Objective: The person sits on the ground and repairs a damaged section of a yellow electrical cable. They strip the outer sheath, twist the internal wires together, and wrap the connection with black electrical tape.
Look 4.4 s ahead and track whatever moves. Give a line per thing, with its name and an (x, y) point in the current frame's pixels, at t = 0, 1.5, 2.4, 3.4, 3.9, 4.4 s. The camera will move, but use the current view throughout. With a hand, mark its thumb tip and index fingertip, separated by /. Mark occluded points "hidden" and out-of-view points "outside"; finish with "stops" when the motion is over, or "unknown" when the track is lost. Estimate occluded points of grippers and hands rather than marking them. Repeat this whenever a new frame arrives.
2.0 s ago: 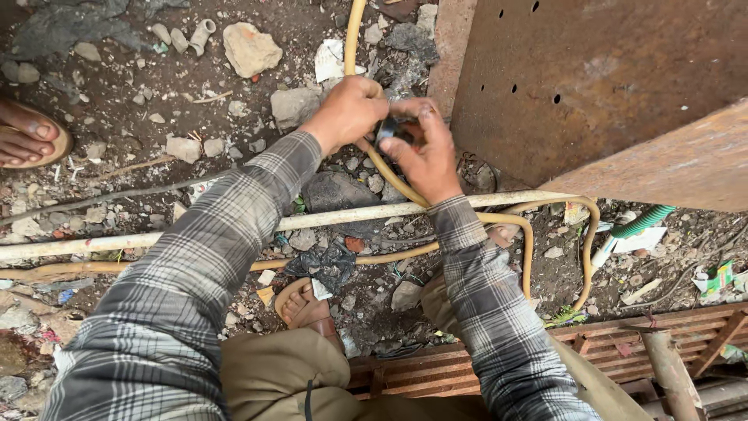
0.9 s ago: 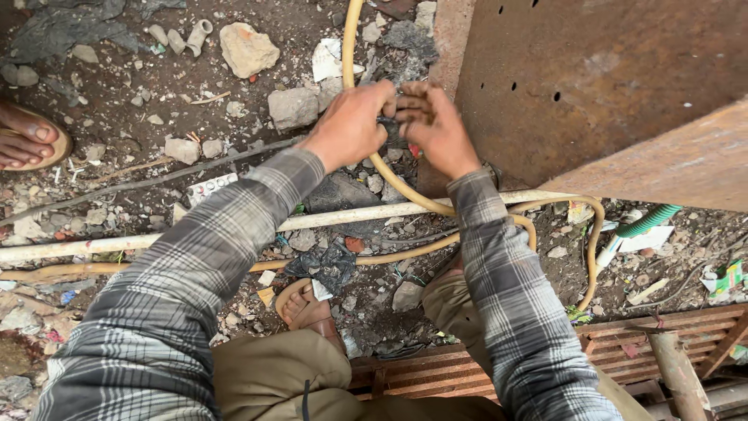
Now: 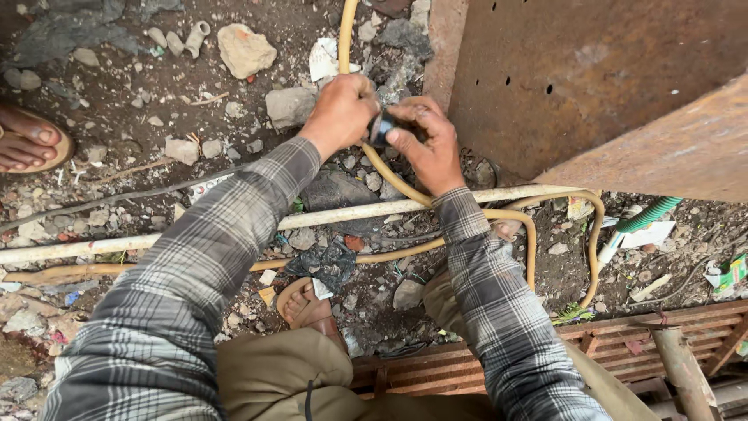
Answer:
black electrical tape roll: (381, 129) (389, 120) (384, 138) (387, 120) (394, 87) (389, 139)
left hand: (374, 104)/(372, 109) (382, 130)/(370, 134) (369, 130)/(372, 117) (393, 111)/(393, 113) (400, 115)/(393, 63) (382, 125)/(389, 108)
right hand: (391, 136)/(395, 118) (395, 84)/(405, 59) (398, 139)/(397, 123) (399, 125)/(408, 119) (410, 114)/(409, 112) (394, 147)/(398, 121)

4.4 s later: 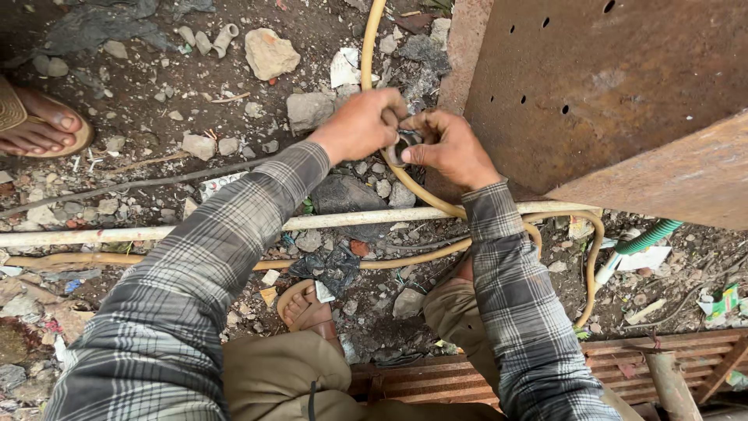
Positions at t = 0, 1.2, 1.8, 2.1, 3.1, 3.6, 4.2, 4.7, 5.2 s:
black electrical tape roll: (400, 149) (417, 121) (407, 89) (399, 134) (404, 124) (406, 130) (411, 137) (397, 95) (415, 140)
thin grey electrical cable: (187, 177) (186, 201) (186, 179) (188, 180) (186, 187) (189, 179) (188, 182) (186, 180) (187, 189)
left hand: (394, 134)/(402, 118) (418, 104)/(410, 133) (414, 103)/(404, 98) (393, 125)/(405, 121) (409, 143)/(403, 113) (416, 99)/(409, 111) (420, 109)/(402, 137) (419, 89)/(392, 106) (405, 137)/(415, 122)
right hand: (405, 156)/(410, 132) (418, 128)/(428, 107) (421, 120)/(422, 116) (420, 123)/(415, 122) (407, 154)/(413, 101) (403, 145)/(416, 113) (404, 149)/(422, 130) (417, 119)/(421, 124) (425, 112)/(424, 119)

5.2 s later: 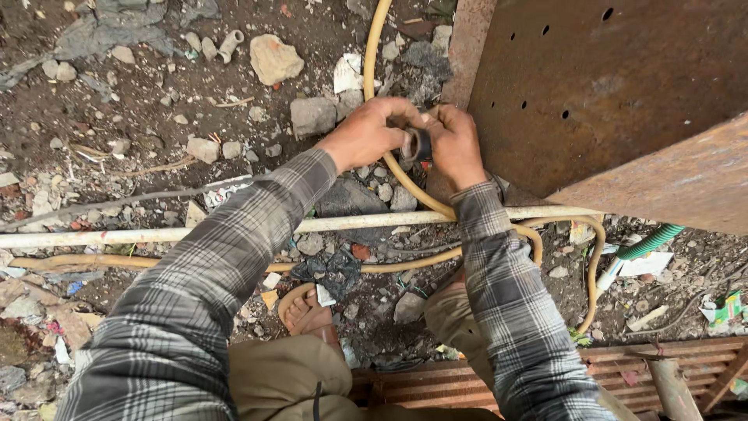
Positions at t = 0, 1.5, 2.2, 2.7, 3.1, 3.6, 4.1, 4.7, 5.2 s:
black electrical tape roll: (416, 145) (398, 145) (414, 152) (411, 141) (405, 143) (392, 103) (406, 135) (410, 98) (408, 131)
thin grey electrical cable: (191, 192) (192, 185) (192, 189) (192, 192) (192, 188) (193, 193) (193, 181) (195, 185) (193, 176)
left hand: (407, 141)/(417, 127) (409, 125)/(397, 122) (402, 151)/(397, 143) (403, 150)/(400, 128) (394, 141)/(391, 126) (382, 124)/(376, 110) (397, 130)/(396, 113) (385, 122)/(385, 117) (401, 126)/(385, 121)
right hand: (426, 117)/(426, 124) (411, 144)/(413, 143) (413, 140)/(415, 133) (409, 159)/(412, 120) (411, 159)/(412, 126) (417, 92)/(426, 66) (413, 149)/(419, 139) (425, 89)/(427, 71) (422, 149)/(424, 150)

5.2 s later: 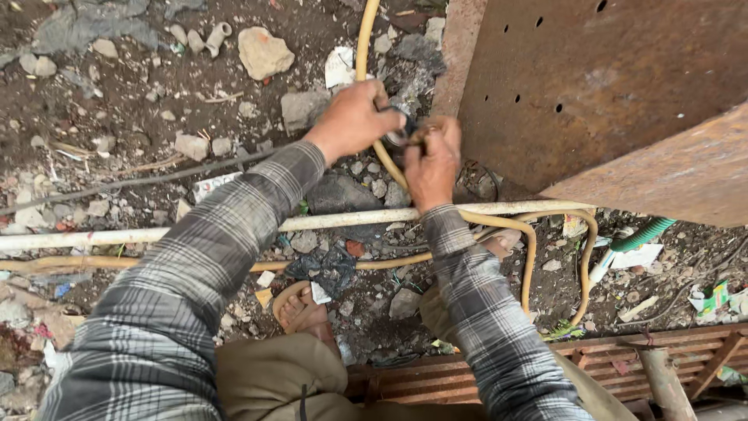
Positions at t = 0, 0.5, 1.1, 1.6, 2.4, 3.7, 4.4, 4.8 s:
black electrical tape roll: (401, 126) (401, 132) (401, 132) (410, 89) (398, 134) (401, 123) (400, 140) (409, 120)
left hand: (394, 121)/(378, 116) (394, 128)/(388, 114) (395, 130)/(388, 118) (385, 117)/(382, 118) (397, 136)/(392, 117) (399, 137)/(403, 105) (404, 110)/(395, 117) (414, 132)/(404, 136)
right hand: (415, 144)/(417, 145) (404, 149)/(408, 119) (397, 148)/(406, 121) (423, 94)/(433, 73) (397, 157)/(402, 124) (401, 144)/(413, 113) (415, 139)/(416, 140) (416, 138)/(418, 142)

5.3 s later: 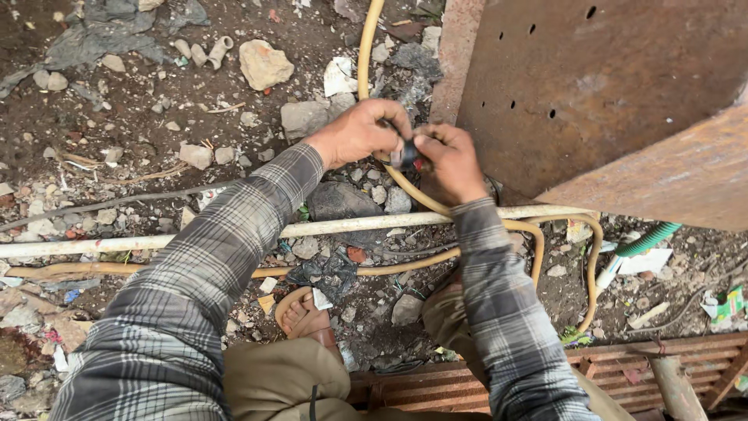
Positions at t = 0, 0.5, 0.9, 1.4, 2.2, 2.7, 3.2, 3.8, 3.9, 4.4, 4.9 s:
black electrical tape roll: (404, 153) (400, 143) (402, 136) (404, 113) (396, 148) (407, 137) (401, 144) (408, 147) (410, 147) (399, 141) (405, 138)
thin grey electrical cable: (185, 192) (186, 197) (185, 190) (185, 195) (186, 192) (187, 209) (187, 190) (186, 201) (186, 199) (186, 192) (187, 204)
left hand: (401, 145)/(411, 137) (392, 136)/(387, 128) (403, 127)/(396, 142) (412, 121)/(398, 131) (394, 159)/(390, 118) (403, 154)/(408, 127) (411, 114)/(399, 142) (412, 156)/(408, 128) (400, 146)/(402, 134) (393, 137)/(394, 119) (401, 149)/(402, 139)
right hand: (418, 137)/(409, 134) (397, 161)/(410, 130) (395, 157)/(420, 143) (415, 133)/(419, 146) (403, 153)/(405, 128) (414, 150)/(422, 117) (410, 148)/(417, 145) (418, 120)/(423, 136) (418, 119)/(423, 136) (399, 164)/(415, 133) (413, 153)/(420, 139)

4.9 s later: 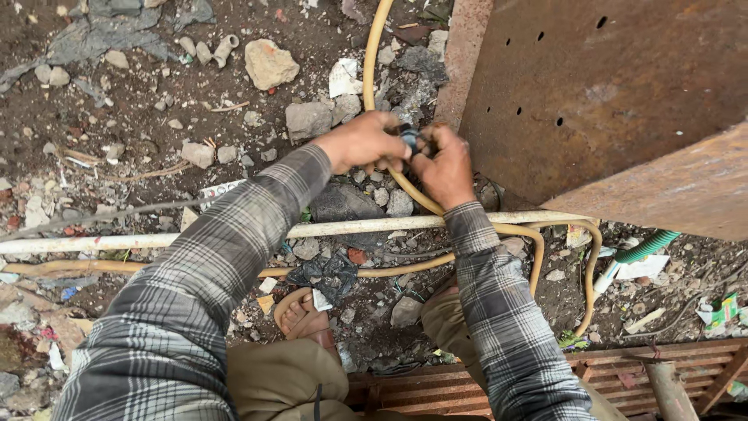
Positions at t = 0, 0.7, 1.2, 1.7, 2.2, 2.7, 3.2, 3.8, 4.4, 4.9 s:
black electrical tape roll: (408, 140) (392, 106) (408, 145) (410, 111) (409, 140) (413, 102) (408, 132) (416, 133) (408, 97) (403, 137)
thin grey electrical cable: (188, 202) (187, 196) (188, 199) (186, 180) (188, 184) (187, 176) (187, 186) (187, 162) (187, 185) (186, 188)
left hand: (404, 152)/(405, 141) (410, 117)/(386, 98) (409, 155)/(392, 132) (400, 129)/(393, 111) (409, 128)/(395, 124) (399, 137)/(396, 125) (388, 116)/(393, 117) (404, 129)/(402, 124) (397, 125)/(386, 110) (403, 133)/(395, 119)
right hand: (416, 156)/(423, 142) (421, 133)/(423, 150) (419, 124)/(425, 140) (412, 98)/(422, 84) (426, 151)/(421, 148) (412, 100)/(416, 83) (423, 148)/(430, 136) (413, 100)/(421, 106) (435, 88)/(439, 69) (401, 160)/(413, 147)

